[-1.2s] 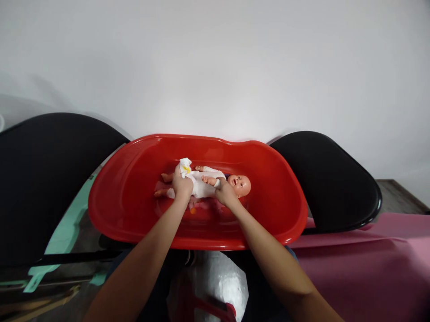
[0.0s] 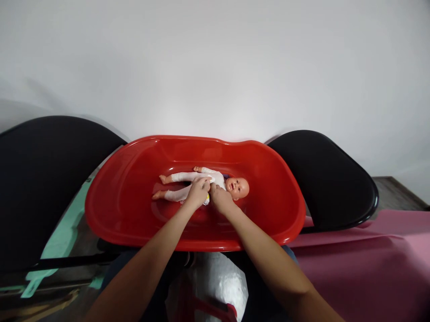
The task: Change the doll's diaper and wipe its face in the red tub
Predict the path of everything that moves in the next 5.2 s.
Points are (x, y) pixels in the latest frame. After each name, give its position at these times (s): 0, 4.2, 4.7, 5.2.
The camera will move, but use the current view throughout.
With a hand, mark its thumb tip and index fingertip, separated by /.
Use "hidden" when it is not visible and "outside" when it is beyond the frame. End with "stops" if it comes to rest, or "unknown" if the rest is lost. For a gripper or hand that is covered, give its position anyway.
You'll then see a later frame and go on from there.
baby doll with white cloth body: (210, 185) (203, 190) (205, 192) (207, 194)
white and yellow washcloth: (205, 194) (182, 166) (194, 167) (200, 172)
left hand: (209, 181)/(213, 179) (177, 166)/(177, 158) (192, 166)/(191, 161) (200, 175)/(195, 169)
right hand: (212, 191)/(211, 188) (204, 169)/(205, 165) (206, 176)/(205, 171) (207, 178)/(204, 177)

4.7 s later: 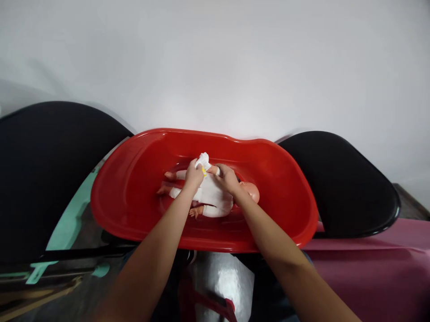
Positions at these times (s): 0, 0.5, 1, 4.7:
white and yellow washcloth: (202, 164) (207, 169) stops
left hand: (201, 163)/(198, 157) (207, 172)/(202, 165) (205, 170)/(203, 170) (207, 169)/(208, 167)

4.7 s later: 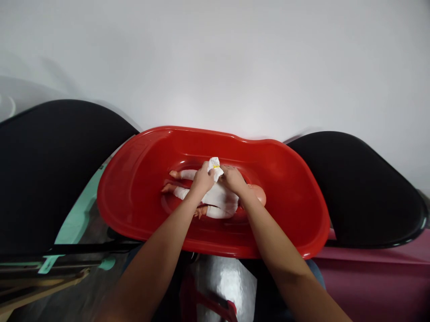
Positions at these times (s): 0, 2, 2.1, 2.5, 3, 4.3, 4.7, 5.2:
white and yellow washcloth: (214, 168) (211, 168) (211, 168) (215, 168) (210, 167) (170, 149) (168, 150) (170, 153)
left hand: (212, 169)/(213, 167) (217, 170)/(214, 167) (215, 170)/(212, 166) (213, 172)/(214, 164) (206, 169)/(209, 169) (164, 141)/(171, 145) stops
right hand: (219, 175)/(217, 175) (217, 176)/(214, 169) (217, 176)/(214, 168) (219, 174)/(216, 173) (216, 176)/(215, 173) (193, 169)/(194, 162) (188, 170)/(190, 167) (185, 173)/(186, 167)

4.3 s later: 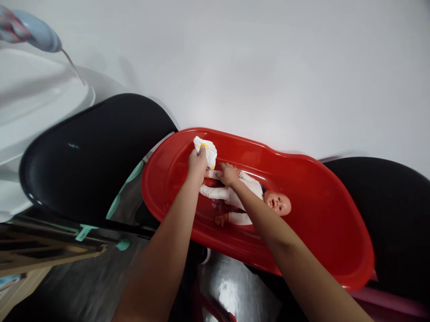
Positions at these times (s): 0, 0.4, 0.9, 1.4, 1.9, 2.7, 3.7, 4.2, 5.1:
white and yellow washcloth: (207, 151) (204, 152) (205, 155) (219, 160) (228, 158) (222, 161) stops
left hand: (204, 143)/(208, 147) (200, 144)/(205, 147) (201, 145)/(205, 149) (218, 153)/(219, 156) (224, 159)/(223, 152) (222, 167)/(221, 160) (224, 161)/(219, 151) (222, 164)/(223, 163) (229, 165)/(222, 157)
right hand: (219, 172)/(220, 165) (213, 173)/(214, 170) (210, 175)/(211, 169) (222, 173)/(223, 163) (224, 172)/(227, 160) (222, 177)/(221, 172) (223, 177)/(224, 171) stops

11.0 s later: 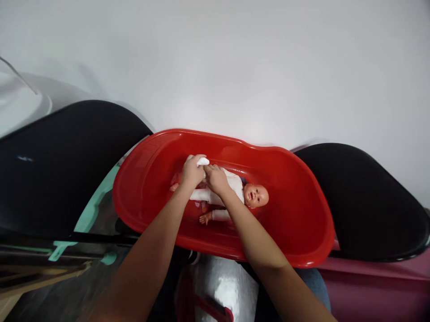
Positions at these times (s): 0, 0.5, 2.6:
white and yellow washcloth: (202, 162) (192, 158) (199, 165)
left hand: (199, 166)/(206, 157) (188, 153)/(186, 144) (199, 153)/(203, 155)

